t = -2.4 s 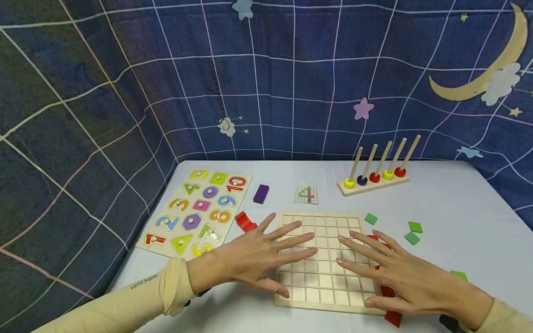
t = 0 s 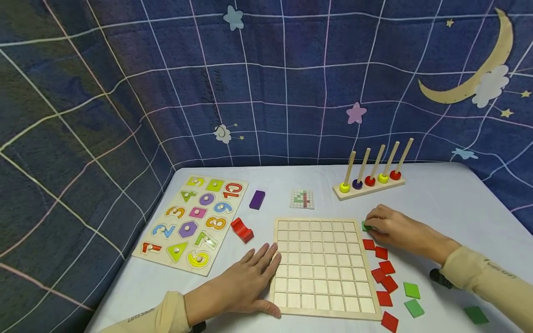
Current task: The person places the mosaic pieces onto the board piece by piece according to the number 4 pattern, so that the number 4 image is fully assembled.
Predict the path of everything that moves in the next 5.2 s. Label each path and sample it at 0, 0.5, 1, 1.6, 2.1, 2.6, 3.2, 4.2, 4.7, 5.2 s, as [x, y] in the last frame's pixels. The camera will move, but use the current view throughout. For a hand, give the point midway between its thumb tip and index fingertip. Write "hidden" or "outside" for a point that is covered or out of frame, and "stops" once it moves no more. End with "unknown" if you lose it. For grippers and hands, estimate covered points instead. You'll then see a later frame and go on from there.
green square mosaic tile: [366, 226] [347, 222] [340, 226] [341, 225] [332, 224] [326, 225] stops
right hand: [361, 229] [343, 225] [337, 225] [333, 230] [326, 228] [319, 229] [321, 230] [367, 250] [394, 292] [406, 317]

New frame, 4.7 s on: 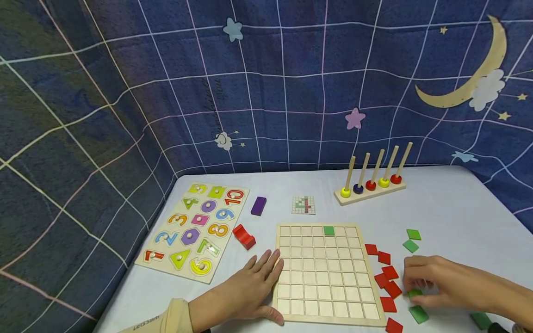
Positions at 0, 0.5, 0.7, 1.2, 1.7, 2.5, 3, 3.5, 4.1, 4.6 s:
green square mosaic tile: [419, 314] [420, 316] [419, 315] [400, 276] [356, 254] [317, 240] stops
right hand: [397, 297] [410, 322] [410, 321] [390, 285] [348, 259] [312, 244] [311, 244] [318, 243] [371, 243] [402, 252]

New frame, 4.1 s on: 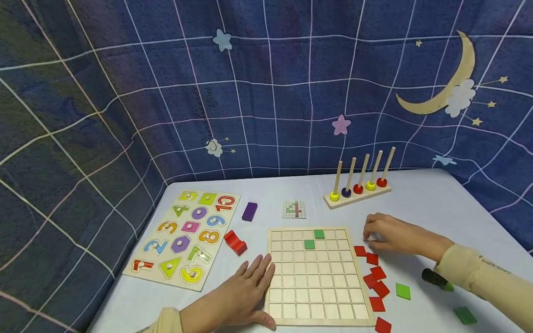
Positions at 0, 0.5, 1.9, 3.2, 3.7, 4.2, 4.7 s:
light green square mosaic tile: hidden hidden [388, 234] [299, 254] stops
right hand: [359, 244] [388, 251] [377, 243] [292, 258] [292, 259] [306, 254] [340, 249]

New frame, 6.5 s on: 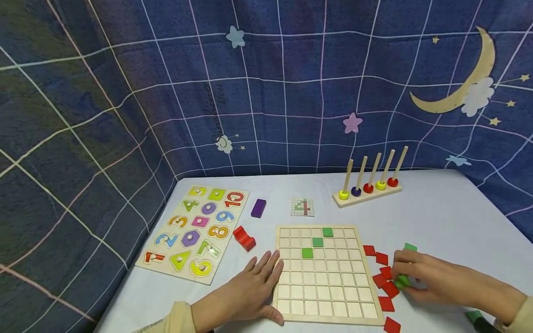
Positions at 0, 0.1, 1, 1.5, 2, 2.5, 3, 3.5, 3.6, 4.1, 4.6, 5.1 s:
light green square mosaic tile: [402, 282] [395, 280] [311, 265] [295, 267] stops
green square mosaic tile: [411, 248] [411, 248] [411, 248] [411, 248] [411, 248] [411, 248] [411, 248] [411, 248] [411, 248] [411, 251] [393, 252] [347, 259]
right hand: [391, 290] [384, 288] [304, 268] [292, 268] [292, 267] [299, 266] [342, 258] [381, 254] [391, 254] [403, 257] [384, 253] [340, 260]

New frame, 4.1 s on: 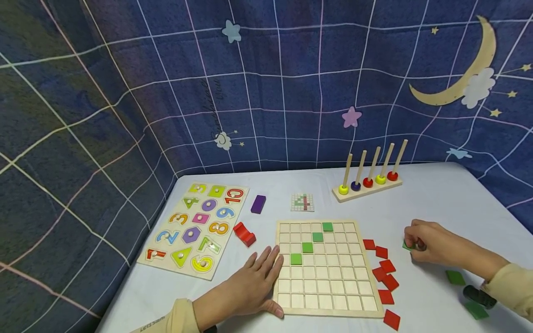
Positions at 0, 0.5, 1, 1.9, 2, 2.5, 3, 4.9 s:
green square mosaic tile: [411, 245] [392, 246] [346, 253] [296, 273] stops
right hand: [402, 251] [384, 248] [340, 255] [295, 271] [295, 272] [292, 275] [293, 275] [443, 279]

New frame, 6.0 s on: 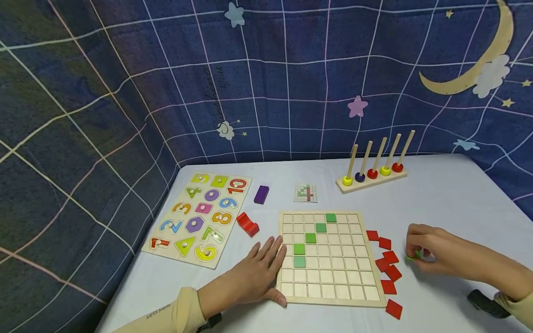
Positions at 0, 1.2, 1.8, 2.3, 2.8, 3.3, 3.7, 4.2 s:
light green square mosaic tile: [415, 254] [315, 259] [310, 261] stops
right hand: [404, 263] [306, 265] [309, 268] [310, 267] [343, 268] [399, 287] [461, 300] [461, 298]

